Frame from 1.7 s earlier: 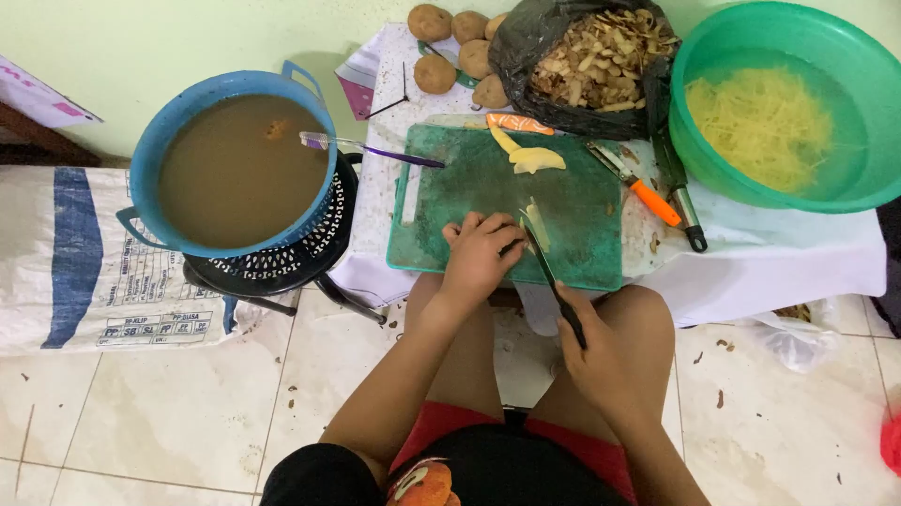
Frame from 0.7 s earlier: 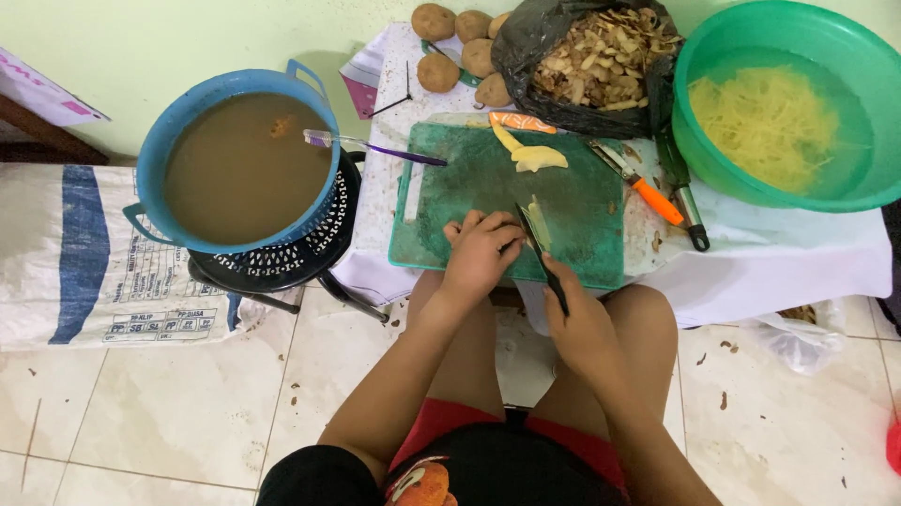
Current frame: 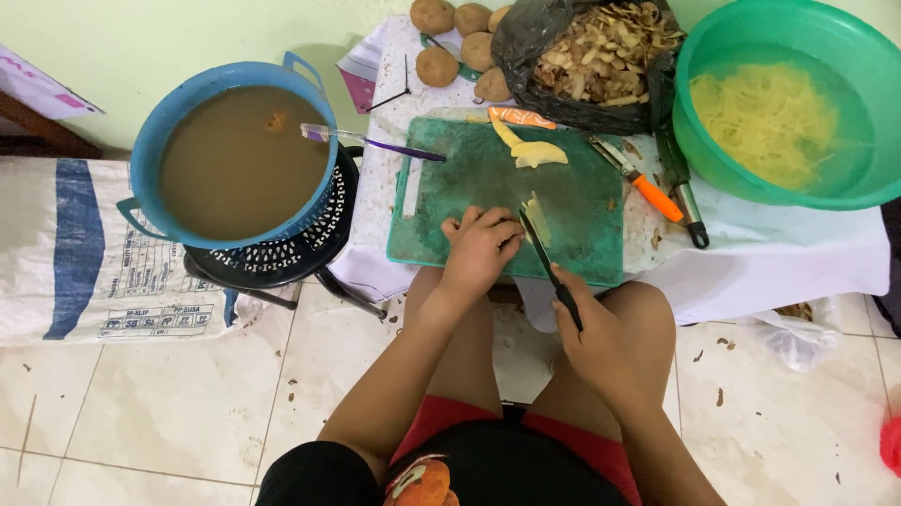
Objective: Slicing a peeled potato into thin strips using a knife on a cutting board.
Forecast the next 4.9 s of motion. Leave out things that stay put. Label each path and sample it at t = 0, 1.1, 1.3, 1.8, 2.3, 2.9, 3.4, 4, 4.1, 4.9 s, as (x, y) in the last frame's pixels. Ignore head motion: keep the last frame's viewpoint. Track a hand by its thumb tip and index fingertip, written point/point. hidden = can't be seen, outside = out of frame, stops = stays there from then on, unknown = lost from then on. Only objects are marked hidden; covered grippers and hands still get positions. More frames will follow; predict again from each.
black-handled kitchen knife: (549, 270) (552, 274) (549, 271) (560, 275) (562, 289) (744, 172) (784, 151) (772, 143) (720, 174) (605, 272)
peeled potato slice: (535, 224) (534, 223) (536, 225) (538, 225) (542, 233) (745, 89) hidden hidden hidden hidden
thin pale potato slice: (538, 153) (538, 153) (538, 153) (538, 153) (538, 153) (538, 153) (538, 153) (553, 160) (554, 160) (551, 227)
left hand: (520, 228)/(524, 225) (519, 227)/(518, 225) (526, 241)/(524, 238) (526, 244)/(525, 240) (531, 235)/(528, 233) (517, 234)/(512, 223) (517, 231)/(516, 217) (539, 171)/(539, 157) (539, 173)/(540, 158) (534, 226)/(538, 230)
right hand: (562, 302)/(553, 264) (565, 306)/(555, 271) (562, 301)/(551, 266) (574, 312)/(566, 275) (572, 307)/(572, 279) (750, 193)/(770, 160) (780, 145)/(773, 141) (780, 186)/(785, 141) (727, 212)/(726, 168) (609, 289)/(608, 261)

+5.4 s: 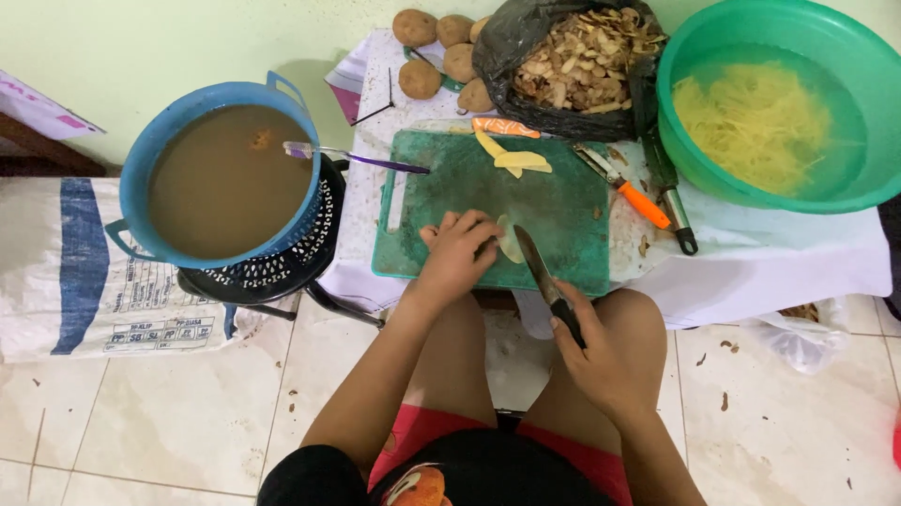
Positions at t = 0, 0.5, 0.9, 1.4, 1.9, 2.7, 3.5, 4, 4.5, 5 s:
black-handled kitchen knife: (549, 288) (537, 273) (532, 271) (539, 268) (528, 259) (525, 254) (540, 270) (529, 260) (544, 271) (517, 246)
right hand: (555, 325)/(562, 286) (547, 307)/(540, 266) (542, 309)/(537, 270) (553, 300)/(542, 259) (539, 290)/(530, 250) (536, 287)/(530, 247) (554, 306)/(554, 267) (541, 293)/(531, 252) (555, 300)/(547, 265) (527, 275)/(519, 235)

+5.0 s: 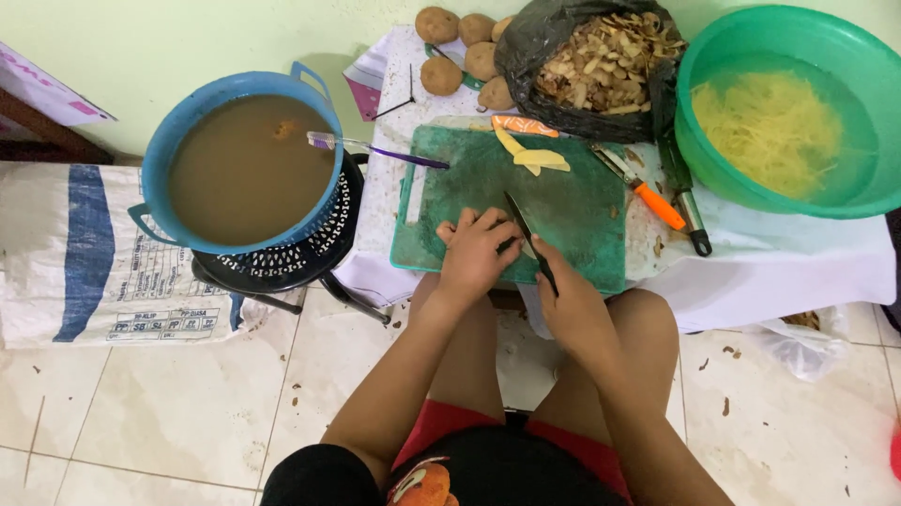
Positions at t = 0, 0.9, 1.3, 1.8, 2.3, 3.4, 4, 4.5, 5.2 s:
black-handled kitchen knife: (532, 246) (544, 270) (557, 290) (550, 273) (536, 260) (550, 281) (547, 280) (535, 266) (587, 278)
right hand: (542, 275)/(534, 235) (557, 298)/(546, 259) (576, 327)/(568, 287) (566, 301)/(552, 261) (548, 291)/(539, 250) (562, 314)/(550, 274) (556, 313)/(551, 277) (548, 296)/(540, 257) (595, 299)/(597, 260)

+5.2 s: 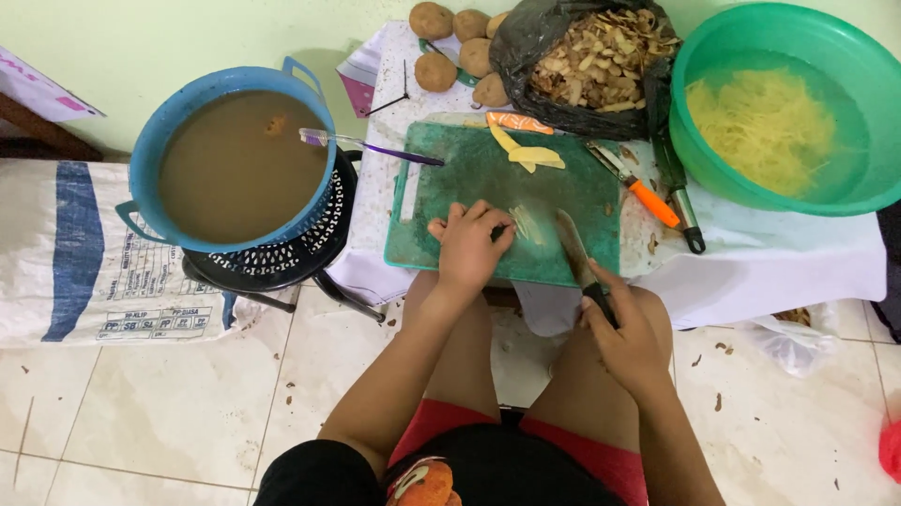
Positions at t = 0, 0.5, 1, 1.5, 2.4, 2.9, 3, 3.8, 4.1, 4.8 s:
black-handled kitchen knife: (586, 274) (546, 282) (674, 193) (788, 145) (599, 245) (608, 267) (597, 268) (561, 261) (553, 253) (558, 265)
thin pale potato slice: (525, 225) (529, 232) (654, 132) hidden hidden hidden hidden hidden hidden hidden
yellow potato slice: (532, 155) (532, 155) (532, 155) (532, 155) (544, 154) (548, 186) (545, 215) (530, 224) stops
left hand: (513, 227)/(509, 230) (519, 224)/(513, 226) (506, 218)/(501, 213) (512, 221)/(506, 215) (538, 160)/(531, 148) (536, 193)/(536, 191) (530, 211)/(529, 220) (523, 236)/(524, 230) stops
right hand: (594, 295)/(596, 256) (551, 297)/(553, 264) (680, 218)/(690, 177) (787, 154)/(787, 140) (607, 270)/(607, 240) (619, 281)/(613, 256) (607, 285)/(602, 257) (578, 284)/(571, 250) (563, 281)/(554, 249) (572, 296)/(570, 264)

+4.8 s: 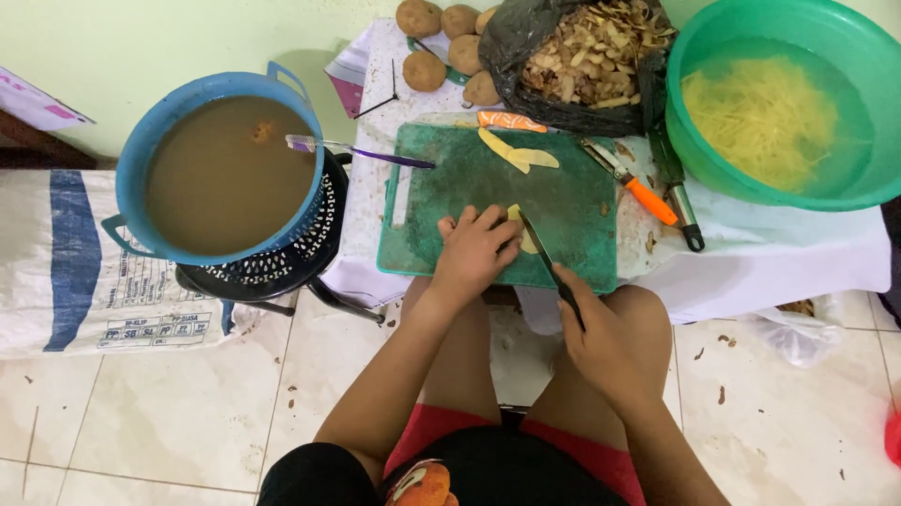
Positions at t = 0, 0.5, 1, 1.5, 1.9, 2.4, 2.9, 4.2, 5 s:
black-handled kitchen knife: (552, 271) (546, 261) (556, 282) (549, 261) (536, 241) (556, 277) (545, 261) (535, 244) (548, 262)
right hand: (567, 303)/(565, 269) (555, 292)/(547, 258) (573, 337)/(570, 296) (564, 291)/(562, 258) (548, 268)/(538, 237) (570, 314)/(567, 284) (560, 293)/(562, 262) (545, 275)/(537, 236) (563, 298)/(559, 259)

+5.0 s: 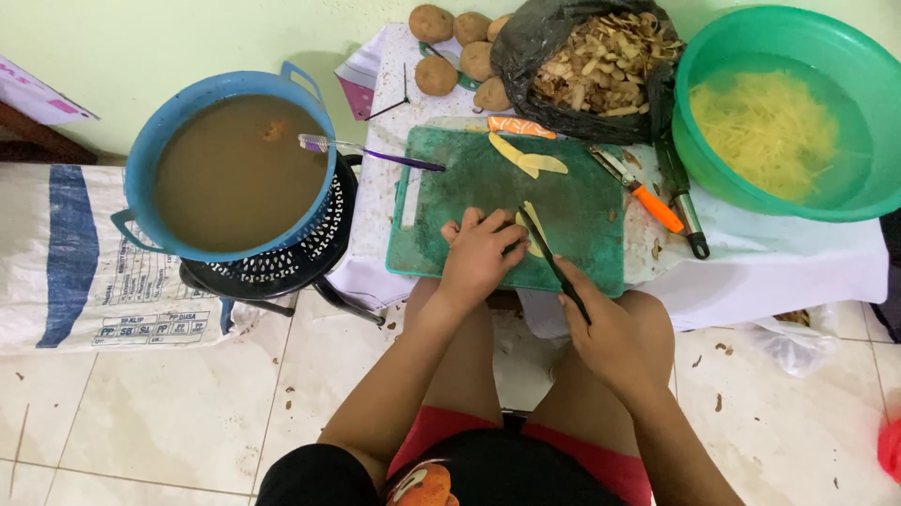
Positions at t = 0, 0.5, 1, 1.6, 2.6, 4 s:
black-handled kitchen knife: (555, 266) (549, 261) (559, 266) (546, 255) (543, 246) (564, 282)
left hand: (528, 243)/(526, 236) (529, 245)/(527, 237) (528, 245)/(526, 239) (529, 243)/(527, 238) (527, 239)/(528, 235) (527, 224)/(517, 236)
right hand: (569, 302)/(565, 262) (559, 291)/(549, 256) (570, 296)/(561, 266) (557, 286)/(550, 247) (557, 274)/(543, 236) (583, 321)/(569, 286)

